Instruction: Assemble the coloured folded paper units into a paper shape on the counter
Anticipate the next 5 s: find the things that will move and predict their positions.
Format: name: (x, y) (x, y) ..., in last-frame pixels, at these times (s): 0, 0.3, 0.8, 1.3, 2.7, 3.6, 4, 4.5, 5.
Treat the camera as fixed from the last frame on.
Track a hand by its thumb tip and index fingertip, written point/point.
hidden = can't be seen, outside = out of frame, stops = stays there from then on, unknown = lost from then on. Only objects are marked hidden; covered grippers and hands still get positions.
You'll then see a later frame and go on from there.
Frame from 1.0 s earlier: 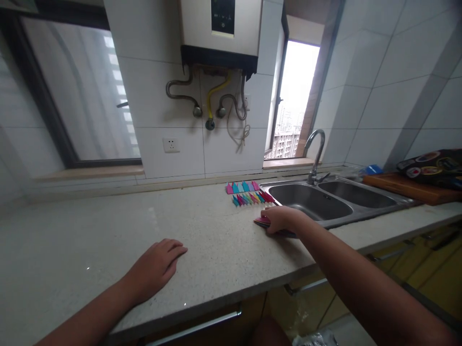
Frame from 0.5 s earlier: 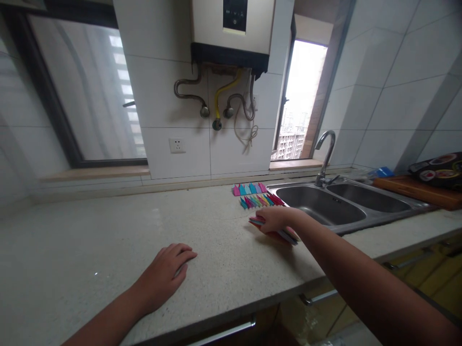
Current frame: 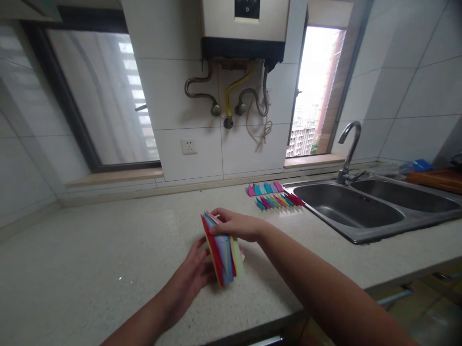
stack of coloured paper planes: (222, 250) (205, 249) (195, 251) (194, 250) (189, 249) stops
pink paper plane: hidden (214, 245) (210, 235) (184, 218) stops
light green paper plane: hidden hidden (196, 242) (196, 241) (215, 207) (210, 215) stops
yellow paper plane: hidden hidden hidden hidden (191, 237) (196, 215) stops
red paper plane: hidden hidden hidden hidden hidden (188, 241) (188, 240) (212, 207) (214, 203)
left hand: (205, 247)/(214, 234) (197, 241)/(210, 236) (200, 246)/(205, 236) (195, 245)/(200, 238) (192, 242)/(194, 235) (192, 242)/(191, 237) (196, 243)/(198, 232) (192, 242)/(193, 235) (194, 242)/(199, 234)
right hand: (210, 232)/(208, 222) (207, 221)/(207, 224) (213, 223)/(216, 219) (217, 207)/(215, 213) (226, 205)/(226, 213) (225, 206)/(225, 210) (201, 249)/(209, 253) (223, 207)/(226, 215) (201, 246)/(208, 249)

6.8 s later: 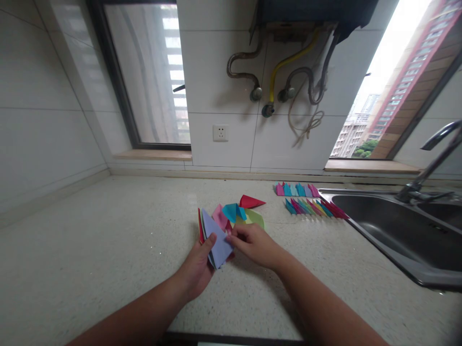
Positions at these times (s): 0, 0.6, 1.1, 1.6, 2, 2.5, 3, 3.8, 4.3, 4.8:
lavender paper plane: (218, 239) (225, 218) (244, 214) (248, 212) stops
light green paper plane: hidden (215, 242) (217, 241) (220, 238) (231, 210) (262, 205) stops
lavender paper plane: hidden hidden hidden hidden (226, 231) (236, 234) (236, 238) (210, 213) stops
red paper plane: hidden hidden hidden hidden (213, 244) (213, 243) (213, 242) (216, 243) (219, 241) (226, 232)
right hand: (227, 238)/(238, 246) (238, 223)/(243, 232) (247, 211)/(251, 221) (233, 232)/(241, 240) (246, 213)/(249, 222) (243, 216)/(249, 228) (241, 236)/(252, 242) (230, 232)/(236, 239) (231, 238)/(239, 248) (236, 226)/(242, 238)

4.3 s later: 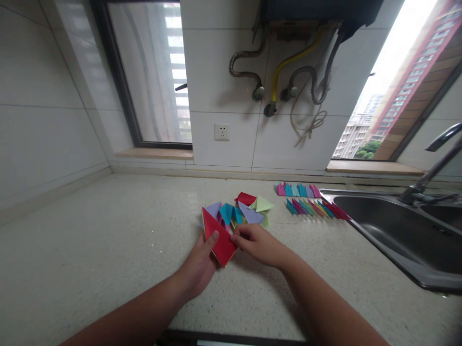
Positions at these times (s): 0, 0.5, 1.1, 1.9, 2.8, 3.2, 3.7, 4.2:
blue paper plane: (229, 213) (229, 213) (229, 213) (229, 213) (229, 213) (229, 213) (232, 217) (213, 220)
red paper plane: (220, 239) (227, 231) (227, 232) (227, 233) (238, 221) (245, 219) (242, 217) (228, 212)
yellow paper plane: hidden (219, 241) (237, 249) (231, 255) (226, 236) (219, 209) (221, 214) (222, 232)
left hand: (216, 230)/(219, 217) (210, 226)/(219, 219) (215, 229)/(224, 224) (225, 238)/(220, 246) (222, 237)/(218, 243) (209, 204)/(209, 209) (216, 200)/(210, 203) (218, 204)/(220, 203)
right hand: (232, 237)/(240, 247) (237, 225)/(243, 237) (238, 226)/(243, 236) (234, 234)/(239, 238) (246, 214)/(246, 228) (264, 199)/(263, 191) (255, 206)/(256, 202) (234, 206)/(231, 197)

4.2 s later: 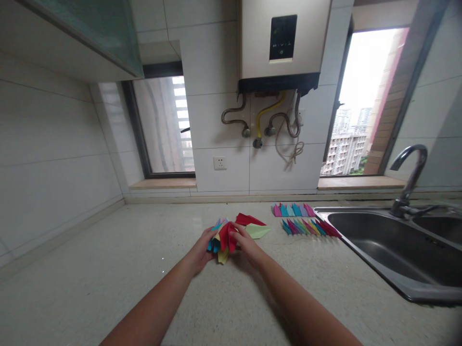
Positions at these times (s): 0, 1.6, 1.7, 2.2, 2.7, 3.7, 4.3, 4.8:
pink paper plane: hidden (186, 218) (185, 214) (196, 216) stops
blue paper plane: (214, 245) (180, 227) (181, 221) (186, 230) (190, 229) stops
light green paper plane: (256, 231) (223, 238) (225, 241) (214, 241) (218, 236) (225, 228) (219, 228) (197, 203)
red paper plane: (227, 236) (211, 265) (211, 265) (205, 262) (211, 242) (212, 233) (193, 227) (193, 227)
yellow paper plane: (222, 256) (184, 268) (184, 268) (184, 268) (193, 251) (183, 235) (178, 242) (184, 244)
left hand: (217, 230)/(220, 229) (178, 234)/(177, 230) (179, 227)/(178, 224) (170, 254)/(180, 228) (180, 246)/(181, 246) (180, 234)/(175, 251) (172, 243)/(165, 251) (178, 240)/(177, 241)
right hand: (230, 231)/(229, 222) (232, 239)/(233, 237) (230, 230)/(230, 232) (215, 270)/(214, 239) (223, 244)/(222, 243) (230, 240)/(235, 233) (232, 237)/(235, 240) (215, 201)/(215, 202)

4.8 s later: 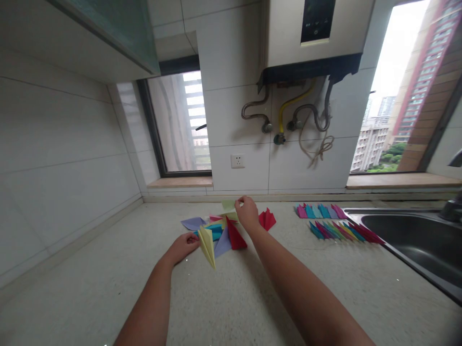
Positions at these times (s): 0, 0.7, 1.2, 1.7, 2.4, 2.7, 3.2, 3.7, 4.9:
red paper plane: (266, 220) (265, 217) (235, 228) (237, 222) (230, 214) (239, 222) (226, 215) (237, 218) (243, 218)
light green paper plane: (229, 206) (208, 212) stops
lavender paper plane: (193, 224) (193, 224) (200, 225) (201, 226) (201, 227) (201, 228) (201, 227) (202, 227) (207, 225)
red paper plane: (235, 236) (235, 236) (235, 236) (233, 226) (226, 217) (238, 225) (225, 219) (233, 231) (237, 228)
left hand: (201, 242)/(199, 242) (193, 236)/(194, 227) (195, 235)/(199, 228) (196, 232)/(198, 220) (197, 232)/(198, 222) (197, 233)/(198, 222) (197, 232)/(197, 223) (195, 234)/(198, 225) (205, 254)/(197, 227)
right hand: (238, 201)/(238, 203) (264, 225)/(265, 222) (239, 236)/(237, 234) (235, 230)/(239, 215) (235, 217)/(227, 209) (247, 220)/(243, 216) (232, 210)/(228, 208) (239, 226)/(235, 222) (241, 232)/(241, 227)

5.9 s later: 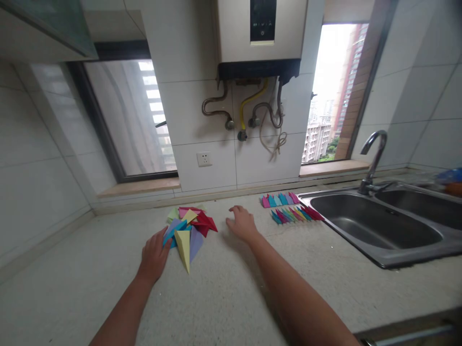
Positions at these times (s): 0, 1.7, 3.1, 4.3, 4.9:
bunch of small multicoloured folded paper units: (296, 215) hidden (239, 220) (195, 194) (186, 196)

